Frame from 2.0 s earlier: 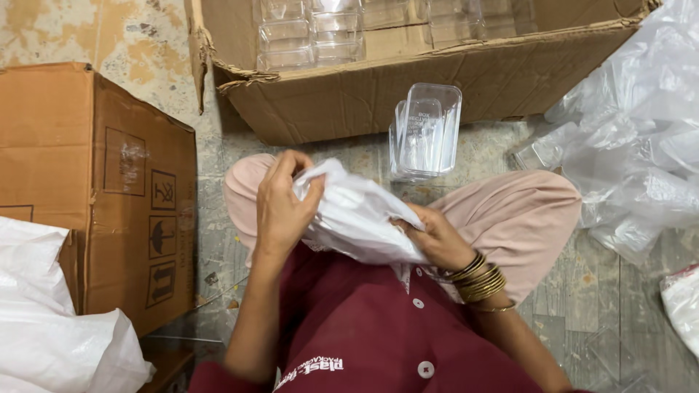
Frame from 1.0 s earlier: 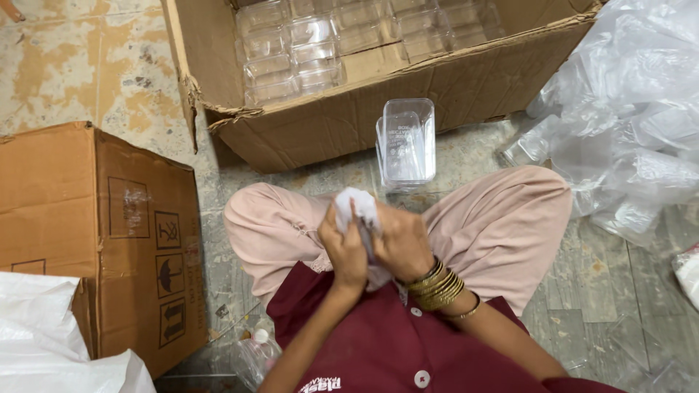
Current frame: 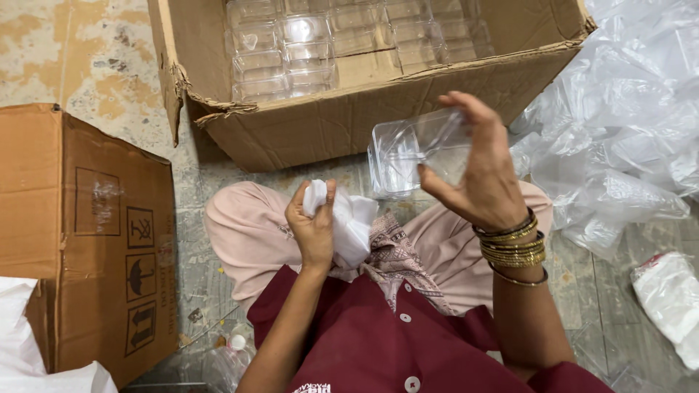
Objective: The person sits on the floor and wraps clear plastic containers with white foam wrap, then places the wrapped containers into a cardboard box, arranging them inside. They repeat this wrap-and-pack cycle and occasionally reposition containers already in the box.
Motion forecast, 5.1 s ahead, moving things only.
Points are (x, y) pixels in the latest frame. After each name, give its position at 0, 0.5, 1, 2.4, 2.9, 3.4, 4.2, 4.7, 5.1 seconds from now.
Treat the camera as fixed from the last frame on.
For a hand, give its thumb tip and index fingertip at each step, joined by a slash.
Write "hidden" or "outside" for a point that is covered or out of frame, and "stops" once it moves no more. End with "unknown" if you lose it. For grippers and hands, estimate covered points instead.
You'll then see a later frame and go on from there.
bunch of thin white plastic bags: (345, 223) (371, 198) (371, 201) (320, 240) (327, 241) (324, 234) (335, 223) (336, 230) (358, 150)
clear plastic container: (439, 140) (433, 108) (355, 130) stops
thin translucent plastic bag: hidden hidden hidden hidden hidden hidden hidden (371, 201) (390, 126)
left hand: (332, 183)/(329, 195) (366, 160)/(359, 171) (352, 159)/(359, 169) (323, 198)/(324, 198) (335, 204)/(334, 196) (328, 199)/(327, 191) (341, 184)/(339, 183) (346, 196)/(358, 200) (358, 115)/(358, 112)
right hand: (425, 168)/(453, 99) (406, 142)/(435, 65) (404, 172)/(402, 167) (342, 201)/(345, 213) (349, 199)/(351, 211) (344, 197)/(345, 206) (353, 177)/(356, 187) (398, 171)/(391, 166) (439, 109)/(435, 88)

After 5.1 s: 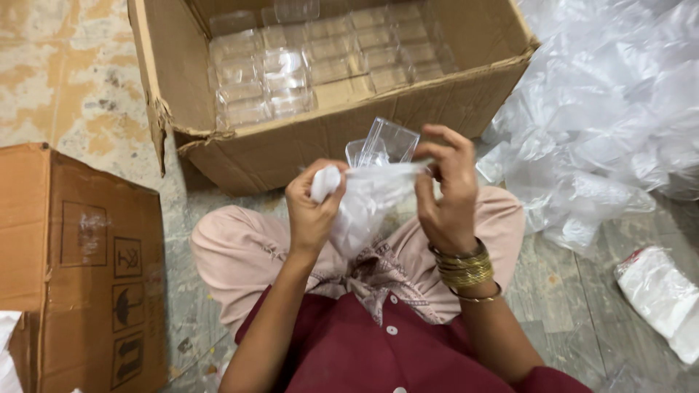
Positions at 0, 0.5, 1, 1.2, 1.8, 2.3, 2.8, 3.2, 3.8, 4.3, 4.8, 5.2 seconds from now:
bunch of thin white plastic bags: (345, 214) (348, 167) (346, 167) (368, 208) (356, 212) (339, 225) (353, 233) (360, 246) (362, 254) (370, 256) (368, 272) (364, 239)
clear plastic container: (388, 147) (383, 148) (385, 198) (441, 197) hidden hidden hidden hidden hidden hidden hidden hidden
clear plastic container: (362, 156) (362, 156) (362, 156) (362, 156) (362, 156) (391, 181) (406, 180) stops
thin translucent plastic bag: (377, 191) (373, 161) (382, 197) (447, 192) hidden hidden hidden hidden hidden hidden hidden hidden
thin translucent plastic bag: hidden hidden hidden hidden hidden hidden hidden (383, 238) (382, 237) (386, 238) (389, 246) (396, 217)
left hand: (343, 179)/(343, 175) (362, 125)/(363, 130) (354, 165)/(366, 151) (382, 175)/(384, 170) (346, 179)/(341, 181) (331, 189)/(327, 193) (353, 197)/(348, 201) (367, 217)/(365, 214) (371, 218)/(359, 222) (377, 226)/(374, 216) (369, 240)/(365, 229) (373, 209)/(372, 203)
right hand: (426, 173)/(421, 155) (423, 135)/(404, 116) (402, 184)/(398, 172) (497, 167)/(499, 162) (410, 174)/(427, 145) (401, 194)/(403, 159) (369, 211)/(378, 180) (406, 202)/(396, 214) (391, 220)/(390, 221) (397, 215)/(396, 220) (419, 206)/(405, 216) (441, 204)/(439, 185)

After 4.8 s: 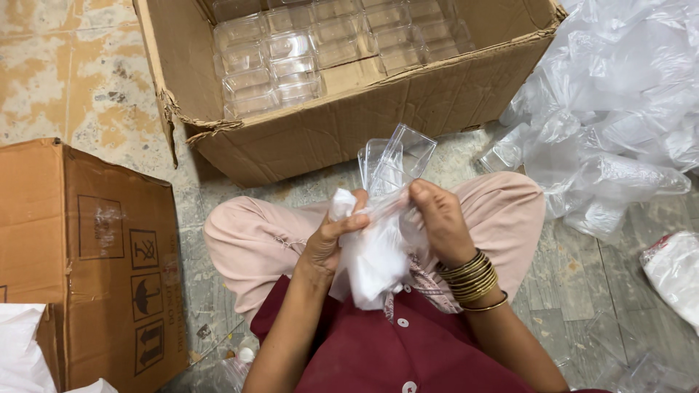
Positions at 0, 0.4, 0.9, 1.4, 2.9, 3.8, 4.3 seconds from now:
bunch of thin white plastic bags: (365, 253) (363, 220) (355, 197) (359, 231) (360, 227) (369, 241) (380, 248)
clear plastic container: (404, 158) (404, 158) (387, 176) (400, 245) hidden hidden hidden
clear plastic container: (376, 164) (376, 164) (376, 164) (376, 164) (391, 181) (410, 178) (410, 178)
thin translucent plastic bag: (388, 227) (396, 196) (385, 181) (401, 238) hidden hidden hidden
left hand: (366, 220)/(362, 210) (371, 188)/(371, 181) (365, 161)/(366, 159) (373, 203)/(370, 196) (353, 194)/(353, 196) (369, 202)/(364, 209) (366, 204)/(372, 212)
right hand: (420, 184)/(406, 195) (444, 181)/(441, 161) (412, 175)/(402, 159) (445, 208)/(441, 205) (393, 193)/(390, 164) (384, 237)/(380, 225) (403, 203)/(403, 207)

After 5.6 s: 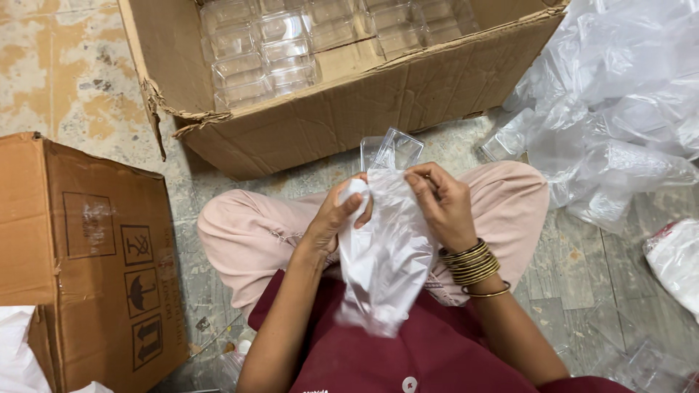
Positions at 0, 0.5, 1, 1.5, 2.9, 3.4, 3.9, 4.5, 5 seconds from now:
bunch of thin white plastic bags: (366, 246) (363, 231) (363, 247) (360, 185) (338, 197) (338, 201) (347, 207) (356, 209) (363, 210)
clear plastic container: (398, 154) (398, 154) (398, 154) (389, 169) hidden hidden hidden hidden hidden
thin translucent plastic bag: (391, 249) (365, 250) (399, 223) (383, 181) hidden hidden hidden hidden hidden
left hand: (365, 195)/(378, 182) (376, 190)/(376, 183) (367, 219)/(373, 213) (366, 147)/(368, 140) (329, 175)/(329, 175) (324, 170)/(325, 172) (346, 170)/(339, 175) (357, 172)/(355, 171) (351, 173)/(353, 176)
right hand: (411, 179)/(407, 178) (400, 182)/(401, 177) (435, 171)/(429, 169) (419, 156)/(406, 141) (582, 43)/(638, 23) (388, 178)/(393, 148) (360, 184)/(365, 150) (367, 180)/(372, 178) (381, 172)/(382, 182)

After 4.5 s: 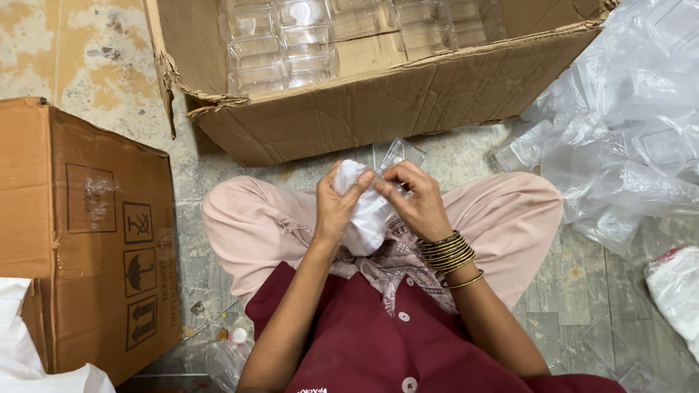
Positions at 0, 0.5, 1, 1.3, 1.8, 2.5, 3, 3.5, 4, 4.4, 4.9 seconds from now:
bunch of thin white plastic bags: (365, 212) (371, 213) (374, 220) (369, 220) (369, 219) (373, 221) (372, 225) (376, 238) (349, 198) (349, 197) (356, 195)
clear plastic container: (402, 159) (402, 159) (402, 159) (402, 159) (402, 159) (402, 159) (402, 159) (402, 159) (402, 159) (389, 167) (384, 176)
thin translucent plastic bag: hidden hidden hidden hidden hidden hidden hidden (396, 214) (374, 187) (368, 177) (371, 183)
left hand: (369, 175)/(366, 173) (362, 174)/(364, 177) (378, 180)/(377, 177) (342, 164)/(359, 179) (378, 185)/(373, 182) (378, 187)/(375, 182) (374, 191)/(372, 182) (364, 206)/(370, 195) (359, 173)/(357, 166) (358, 165)/(360, 156) (352, 167)/(356, 155)
right hand: (379, 184)/(384, 182) (393, 176)/(392, 187) (404, 172)/(400, 185) (395, 188)/(392, 196) (385, 196)/(388, 191) (393, 191)/(391, 182) (393, 192)/(393, 193) (433, 184)/(431, 183) (411, 181)/(397, 162) (395, 183)/(386, 163) (395, 187)/(393, 157)

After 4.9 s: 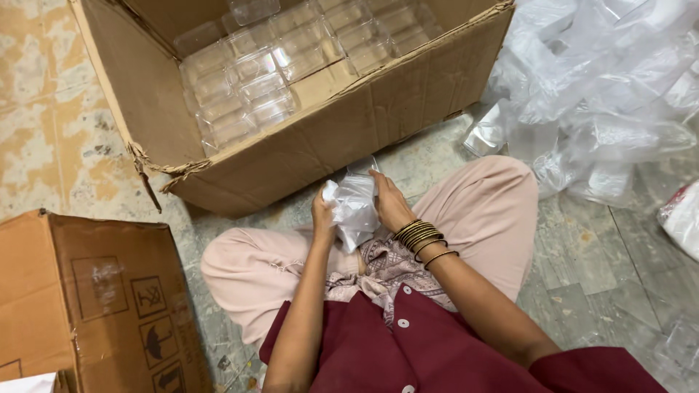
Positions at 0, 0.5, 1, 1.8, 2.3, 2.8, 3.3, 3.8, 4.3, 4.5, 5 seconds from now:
bunch of thin white plastic bags: (346, 215) (338, 226) (324, 238) (344, 228) (337, 240) (331, 244) (339, 261) (354, 238) (342, 229) (336, 224) (311, 209)
clear plastic container: (359, 191) (378, 220) hidden hidden hidden hidden hidden hidden hidden hidden hidden
clear plastic container: hidden (368, 181) (368, 181) (364, 193) (364, 194) (363, 195) (363, 195) (363, 202) (354, 214) (351, 210) (333, 226)
thin translucent plastic bag: (357, 200) (377, 217) hidden hidden hidden hidden hidden hidden hidden hidden hidden
thin translucent plastic bag: hidden hidden hidden hidden hidden hidden (356, 227) (364, 212) (353, 217) (348, 216) (330, 219)
left hand: (335, 189)/(336, 177) (334, 200)/(341, 199) (304, 209)/(310, 208) (333, 199)/(331, 202) (329, 211)/(326, 205) (315, 221)/(312, 212) (336, 229)/(335, 226) (340, 207)/(340, 194) (337, 195)/(334, 187) (332, 191)/(331, 179) (330, 189)/(330, 182)
right hand: (382, 198)/(372, 170) (422, 186)/(421, 187) (551, 63)/(572, 45) (364, 189)/(350, 169) (344, 211)/(343, 204) (342, 220)/(341, 226) (379, 207)/(370, 187) (387, 195)/(376, 175) (366, 210)/(355, 191) (354, 216)/(350, 186) (343, 203)/(338, 197)

